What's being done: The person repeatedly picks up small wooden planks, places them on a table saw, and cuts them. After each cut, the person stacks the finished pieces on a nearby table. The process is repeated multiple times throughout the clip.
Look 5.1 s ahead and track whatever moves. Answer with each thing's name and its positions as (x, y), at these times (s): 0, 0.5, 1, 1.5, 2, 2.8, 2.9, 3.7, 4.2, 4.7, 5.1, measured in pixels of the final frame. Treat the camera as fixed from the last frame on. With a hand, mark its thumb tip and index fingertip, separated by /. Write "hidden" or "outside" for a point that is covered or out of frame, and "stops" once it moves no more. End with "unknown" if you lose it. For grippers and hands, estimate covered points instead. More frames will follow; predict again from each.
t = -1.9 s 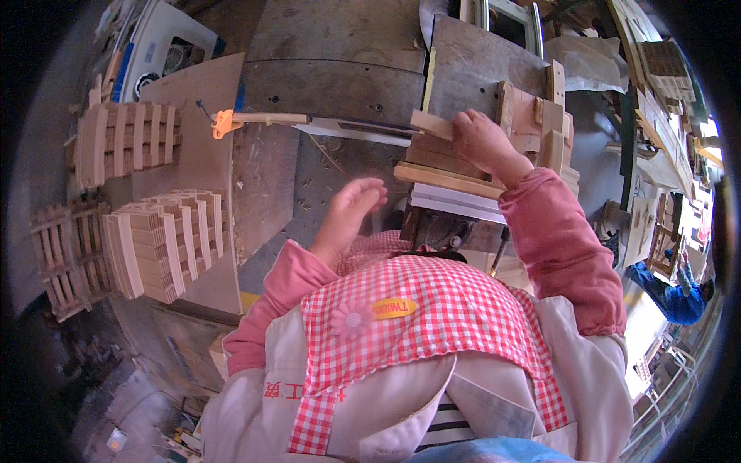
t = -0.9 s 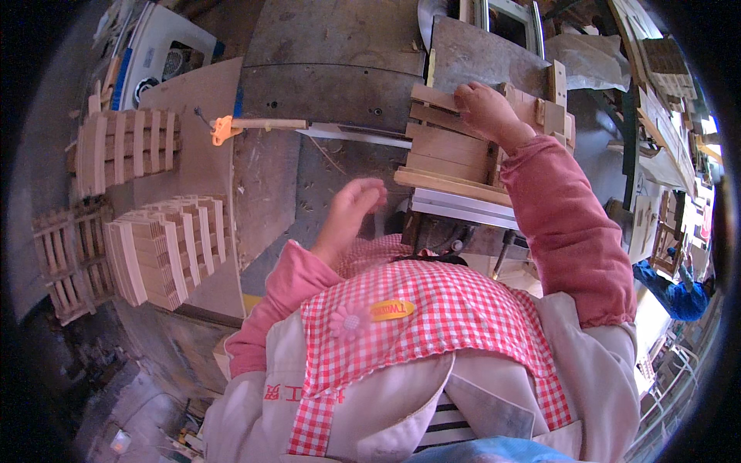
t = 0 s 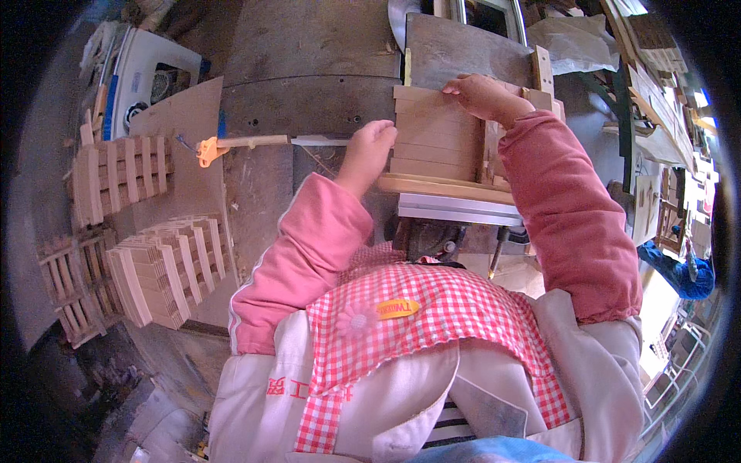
bunch of thin wooden slats: (438, 134) (436, 134) (436, 133) (435, 134) (438, 133) (424, 139) (417, 136) stops
wooden push block with handle: (542, 104) (542, 104) (542, 104) (536, 139) (537, 121) (447, 86) (436, 108) (438, 131) stops
left hand: (391, 128)/(390, 124) (393, 92)/(391, 89) (382, 153)/(375, 146) (380, 132)/(377, 127) (394, 92)/(391, 85) (397, 92)/(391, 86) (398, 93)/(392, 86) (389, 113)/(388, 114) (386, 94)/(384, 93) (385, 91)/(389, 97) (387, 133)/(389, 135)
right hand: (455, 96)/(447, 90) (517, 94)/(508, 72) (566, 159)/(570, 142) (532, 146)/(557, 125) (541, 126)/(554, 101) (444, 100)/(460, 76) (431, 119)/(446, 104) (441, 103)/(446, 110) (463, 106)/(442, 104) (448, 109)/(446, 112) (448, 108)/(444, 109)

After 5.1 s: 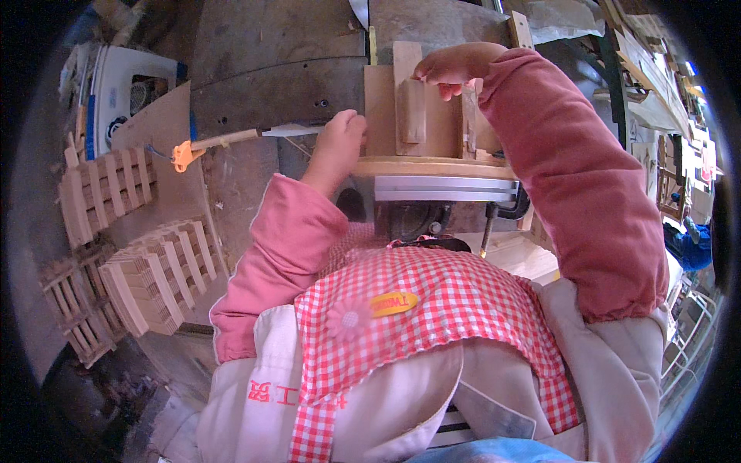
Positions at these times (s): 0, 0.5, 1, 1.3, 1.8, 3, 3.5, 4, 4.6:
bunch of thin wooden slats: (389, 113) (387, 111) (385, 110) (386, 110) (386, 104) (385, 56) (386, 35) (385, 17) (385, 3)
wooden push block with handle: (411, 105) (411, 97) (409, 96) (409, 95) (409, 85) (409, 46) (408, 26) (408, 10) outside
sliding saw table with fence: (438, 32) (438, 32) (438, 32) (438, 32) (431, 29) outside outside outside outside
left hand: (358, 115)/(362, 116) (367, 129)/(368, 137) (375, 145)/(364, 155) (376, 147)/(364, 154) (429, 202)/(442, 172) (434, 149)/(439, 119) (435, 122)/(441, 92) (435, 99)/(440, 67) (433, 78)/(436, 48)
right hand: (421, 82)/(419, 84) (401, 107)/(419, 85) (401, 105)/(419, 86) (400, 107)/(419, 88) (403, 99)/(421, 82) (403, 49)/(422, 36) (401, 27)/(420, 15) (400, 10)/outside outside

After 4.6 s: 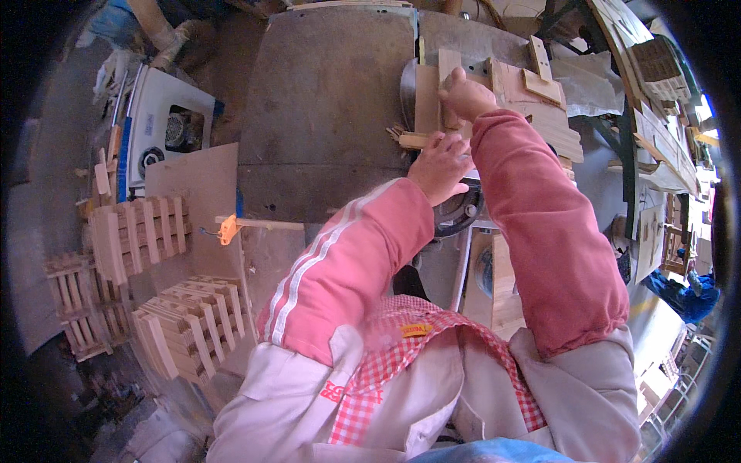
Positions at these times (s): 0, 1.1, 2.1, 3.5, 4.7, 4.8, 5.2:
bunch of thin wooden slats: (430, 101) (445, 223) (442, 223) (426, 222) (431, 231) (429, 231) (260, 286)
wooden push block with handle: (448, 90) (526, 207) (538, 229) stops
sliding saw table with fence: (475, 52) (472, 162) (465, 170) stops
left hand: (465, 187)/(472, 159) (443, 304)/(458, 281) (407, 202)/(401, 194) (408, 244)/(397, 240) (417, 239)/(413, 223) (415, 244)/(410, 227) (241, 327)/(238, 311)
right hand: (441, 89)/(458, 80) (518, 211)/(531, 192) (453, 178)/(453, 171) (438, 234)/(437, 216) (447, 245)/(446, 226) (447, 248)/(444, 229) (459, 230)/(454, 212)

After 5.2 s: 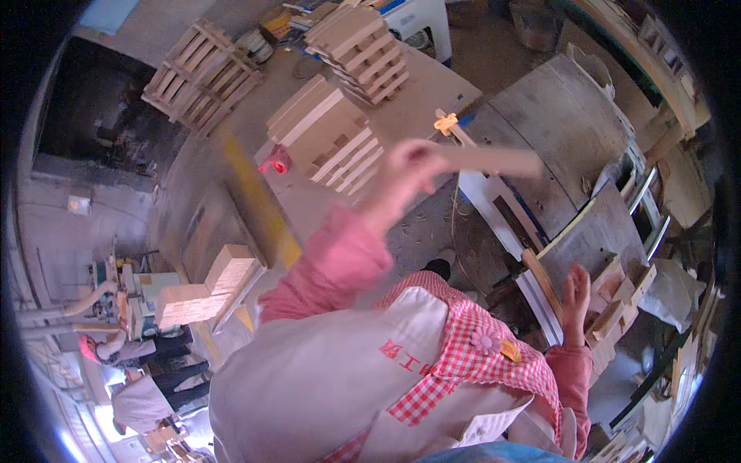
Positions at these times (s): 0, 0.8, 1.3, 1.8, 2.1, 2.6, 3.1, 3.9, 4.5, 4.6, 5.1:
bunch of thin wooden slats: (477, 161) (315, 127) (314, 120) (317, 119) hidden hidden hidden hidden hidden hidden hidden
bunch of thin wooden slats: hidden hidden hidden hidden hidden (558, 440) (558, 440) (547, 445) (583, 404) (586, 402) (588, 352)
left hand: (438, 164)/(437, 158) (284, 145)/(285, 150) (306, 147)/(284, 118) (307, 139)/(290, 111) (395, 147)/(388, 111) (545, 290)/(560, 288) (543, 293)/(554, 288) (544, 293)/(554, 288) (545, 298)/(555, 293) (544, 297)/(554, 292) (573, 338)/(571, 343)
right hand: (566, 278)/(572, 266) (551, 288)/(555, 282) (550, 289)/(554, 284) (549, 290)/(554, 285) (541, 287)/(550, 279) (548, 380)/(548, 378) (544, 437)/(535, 435) (539, 431)/(530, 432) (550, 405)/(569, 404) (549, 404)/(567, 403) (538, 359)/(563, 351)

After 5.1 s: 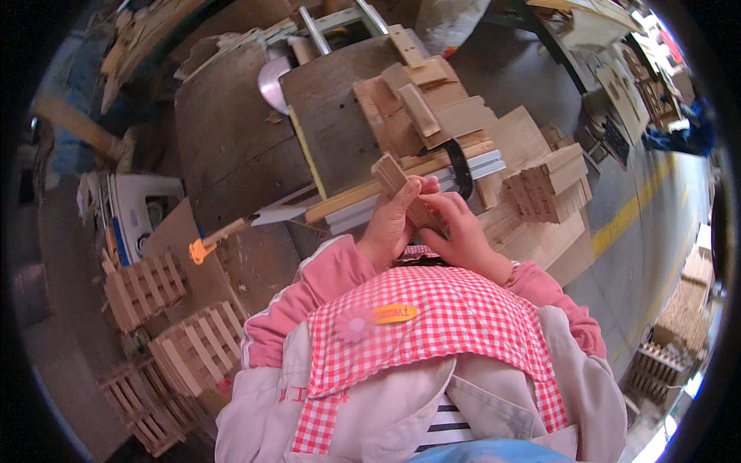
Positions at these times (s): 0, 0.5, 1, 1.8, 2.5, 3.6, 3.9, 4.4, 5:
bunch of thin wooden slats: (405, 194) (415, 209) (410, 205) (386, 214) (408, 209) (357, 206) (322, 175) (320, 179) (324, 183)
orange air blow gun: (200, 250) (200, 250) (200, 250) (208, 220) (218, 243) (173, 253) (198, 243) stops
left hand: (413, 184)/(427, 179) (408, 226)/(407, 202) (235, 248)/(233, 249) (218, 225)/(214, 222) (230, 246)/(225, 249) (179, 244)/(177, 245) (199, 237)/(197, 238) (261, 244)/(251, 237) (286, 241)/(280, 231)
right hand: (430, 231)/(432, 194) (441, 232)/(427, 222) (445, 229)/(437, 216) (423, 234)/(417, 215) (430, 228)/(424, 214) (410, 218)/(408, 195) (372, 173)/(368, 156) (358, 171)/(352, 162) (356, 160)/(353, 155)

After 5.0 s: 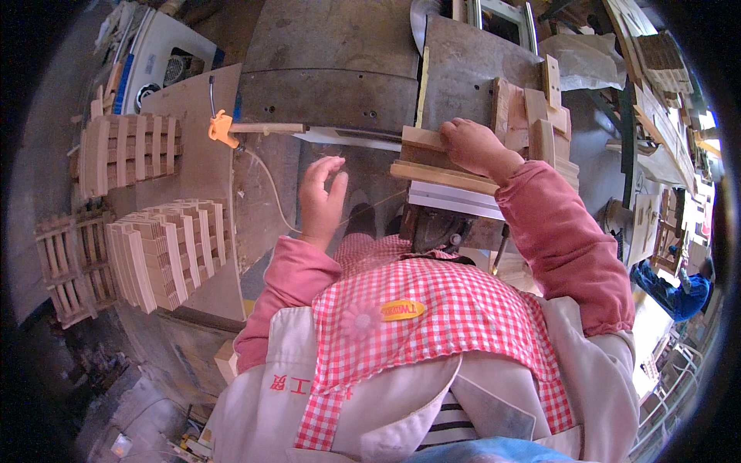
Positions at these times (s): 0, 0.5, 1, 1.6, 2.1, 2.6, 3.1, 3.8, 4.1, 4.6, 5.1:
wooden push block with handle: (541, 137) (541, 137) (541, 137) (541, 137) (541, 137) (541, 137) (541, 137) (540, 140) (544, 134) (456, 107) (449, 104)
bunch of thin wooden slats: (431, 148) (440, 143) (443, 134) (445, 129) (447, 132) (447, 132) (447, 131) (445, 130) (447, 131) (430, 130) (423, 129)
left hand: (342, 176)/(341, 162) (349, 175)/(348, 162) (352, 171)/(352, 158) (389, 135)/(387, 130) (400, 94)/(395, 91) (411, 82)/(405, 79) (403, 99)/(402, 105) (402, 89)/(397, 85) (405, 83)/(403, 78) stops
right hand: (453, 141)/(451, 134) (460, 127)/(456, 121) (462, 113)/(458, 104) (460, 90)/(452, 87) (474, 97)/(462, 91) (554, 107)/(554, 94) (552, 128)/(558, 115) (530, 143)/(547, 116) (541, 133)/(553, 113) (448, 108)/(462, 91) (445, 100)/(460, 94)

